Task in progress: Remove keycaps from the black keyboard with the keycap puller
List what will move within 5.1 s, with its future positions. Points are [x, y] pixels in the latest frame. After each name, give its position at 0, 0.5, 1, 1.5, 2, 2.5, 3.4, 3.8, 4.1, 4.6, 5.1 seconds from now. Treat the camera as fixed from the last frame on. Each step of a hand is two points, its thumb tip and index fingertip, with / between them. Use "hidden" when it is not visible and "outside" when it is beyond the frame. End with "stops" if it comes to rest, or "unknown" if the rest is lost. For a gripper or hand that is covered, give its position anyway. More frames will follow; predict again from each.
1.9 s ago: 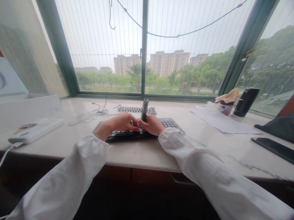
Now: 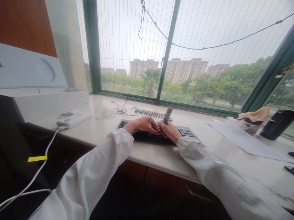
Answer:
gray pen-shaped keycap puller: [167, 116] [165, 116] [162, 116] [161, 117] [160, 118] [159, 120] [160, 119] [167, 117] stops
right hand: [159, 123]/[160, 129] [159, 123]/[159, 129] [157, 123]/[156, 128] [156, 122]/[155, 129] [156, 122]/[155, 128] [155, 124]/[154, 127] [155, 123]/[156, 128] [160, 117]/[159, 125] [160, 118]/[159, 126] [159, 117]/[160, 124] [160, 114]/[159, 124]

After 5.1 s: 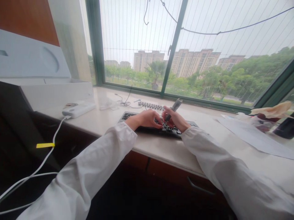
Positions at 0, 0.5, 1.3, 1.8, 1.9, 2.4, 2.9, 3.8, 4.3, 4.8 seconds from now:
left hand: [161, 127]/[162, 126] [161, 127]/[162, 126] [162, 127]/[162, 126] [161, 127]/[162, 126] [161, 127]/[162, 126] [165, 127]/[161, 125] [164, 121]/[161, 119] [164, 119]/[156, 118] stops
right hand: [165, 106]/[163, 117] [162, 109]/[165, 120] [161, 110]/[165, 119] [161, 109]/[164, 118] [160, 109]/[164, 118] [165, 106]/[167, 115] [166, 113]/[166, 116] [168, 117]/[166, 118] stops

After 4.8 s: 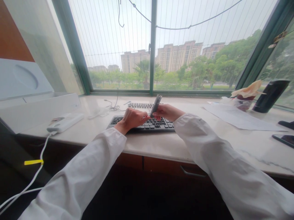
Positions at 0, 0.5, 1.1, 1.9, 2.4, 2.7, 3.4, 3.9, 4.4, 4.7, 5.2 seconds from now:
gray pen-shaped keycap puller: [155, 106] [156, 106] [155, 106] [158, 107] [157, 107] [152, 107] [138, 109] [142, 107] [156, 109] [157, 108] [156, 106]
left hand: [149, 117]/[143, 118] [150, 118]/[142, 118] [150, 117]/[143, 118] [151, 118]/[143, 118] [150, 117]/[144, 118] [149, 118]/[141, 120] [144, 122]/[135, 121] [144, 121]/[137, 121] [149, 121]/[139, 123] [148, 121]/[138, 123] [146, 121]/[137, 124]
right hand: [152, 115]/[153, 115] [153, 115]/[152, 116] [152, 115]/[152, 116] [156, 116]/[154, 116] [155, 115]/[155, 115] [150, 115]/[151, 115] [143, 118]/[143, 116] [145, 116]/[145, 116] [147, 115]/[145, 115] [146, 110]/[146, 117] [143, 110]/[151, 119]

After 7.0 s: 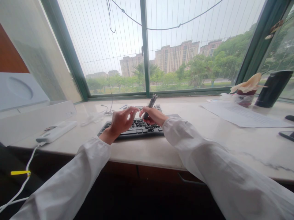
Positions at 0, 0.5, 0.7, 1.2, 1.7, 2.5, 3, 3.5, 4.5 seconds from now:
gray pen-shaped keycap puller: [150, 106] [142, 111] [139, 111] [136, 109] [136, 111] [149, 107] stops
left hand: [135, 113]/[137, 111] [136, 108]/[140, 104] [137, 108]/[139, 111] [136, 108]/[137, 107] [136, 108]/[137, 107] [139, 113]/[139, 114] [141, 118]/[140, 119] [141, 119]/[139, 121] [143, 128]/[142, 127]
right hand: [140, 111]/[141, 116] [132, 121]/[143, 124] [132, 121]/[140, 127] [136, 110]/[135, 118] [137, 109]/[134, 118] [138, 114]/[143, 117] [139, 114]/[141, 116] [142, 113]/[143, 114] [143, 116]/[144, 117]

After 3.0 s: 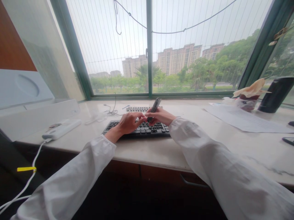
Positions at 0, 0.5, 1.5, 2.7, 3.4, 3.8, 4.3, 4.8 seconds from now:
gray pen-shaped keycap puller: [154, 109] [155, 108] [155, 109] [155, 110] [147, 109] [146, 109] [146, 111] [156, 104]
left hand: [146, 119]/[144, 120] [145, 120]/[143, 122] [147, 129]/[146, 128] [145, 128]/[145, 128] [146, 129]/[145, 127] [146, 129]/[144, 126] [146, 128]/[146, 126] [147, 129]/[148, 128]
right hand: [143, 115]/[145, 116] [147, 114]/[148, 115] [147, 116]/[148, 118] [148, 116]/[149, 119] [142, 113]/[143, 121] [139, 109]/[143, 121] [141, 112]/[142, 120] [150, 105]/[146, 114]

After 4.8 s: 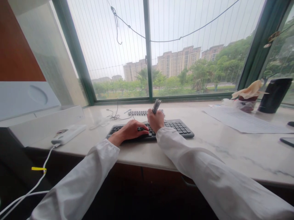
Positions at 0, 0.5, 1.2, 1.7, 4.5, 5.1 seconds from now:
right hand: [150, 110]/[147, 118] [149, 113]/[146, 120] [150, 115]/[148, 122] [146, 115]/[145, 123] stops

